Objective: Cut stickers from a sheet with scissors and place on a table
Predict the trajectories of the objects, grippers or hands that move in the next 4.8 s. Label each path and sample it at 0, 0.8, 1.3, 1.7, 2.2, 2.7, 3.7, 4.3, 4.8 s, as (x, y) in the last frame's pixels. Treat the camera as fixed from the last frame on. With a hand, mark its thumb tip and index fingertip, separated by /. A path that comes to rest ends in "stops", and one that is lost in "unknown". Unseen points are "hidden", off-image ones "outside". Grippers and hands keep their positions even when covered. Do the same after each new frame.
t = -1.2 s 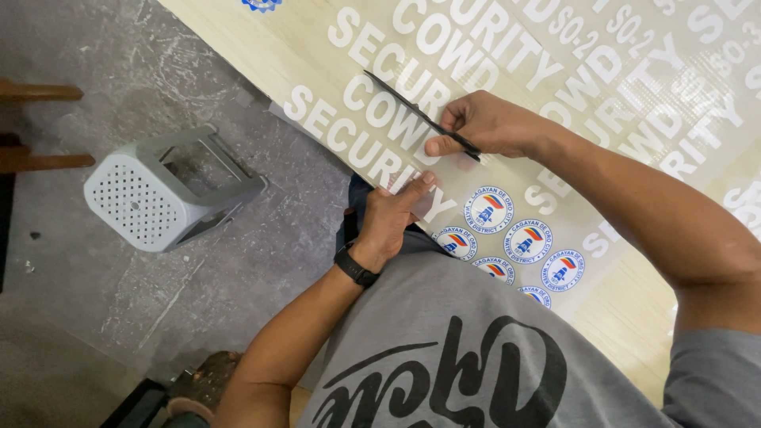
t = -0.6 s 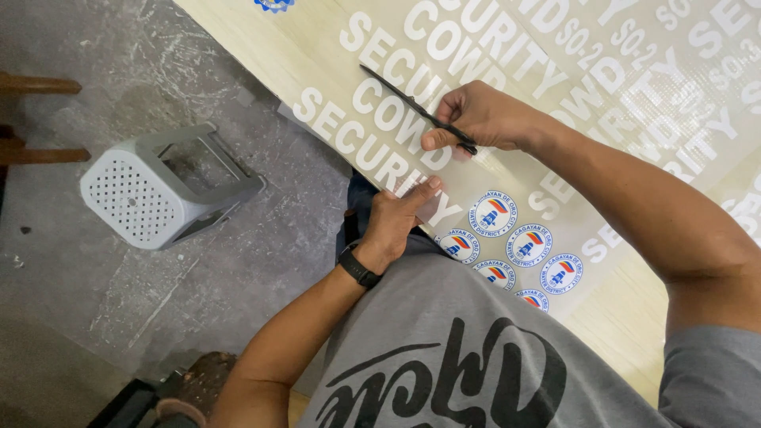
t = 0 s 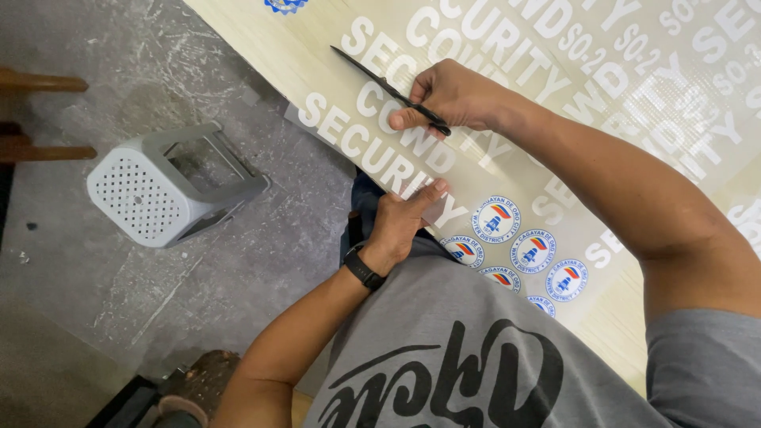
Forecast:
black scissors: (392, 92) (582, 93) (570, 138) (560, 175) (550, 213) (527, 162) (539, 139) (571, 169) (577, 151)
large clear printed sticker sheet: (583, 117) (609, 103) (571, 120) (573, 125) (568, 128) (574, 124) (578, 120) (571, 117) (570, 118)
clear COWD SECURITY sticker piece: (388, 145) (524, 133) (648, 203) (732, 251) stops
left hand: (443, 184)/(438, 170) (445, 216)/(446, 197) (432, 89)/(371, 58) (445, 99)/(413, 55) (502, 114)/(480, 122) (500, 129)/(478, 132) (501, 131)/(482, 133) (496, 135)/(470, 139) (477, 151)/(465, 152)
right hand: (388, 125)/(419, 119) (587, 159)/(610, 140) unknown

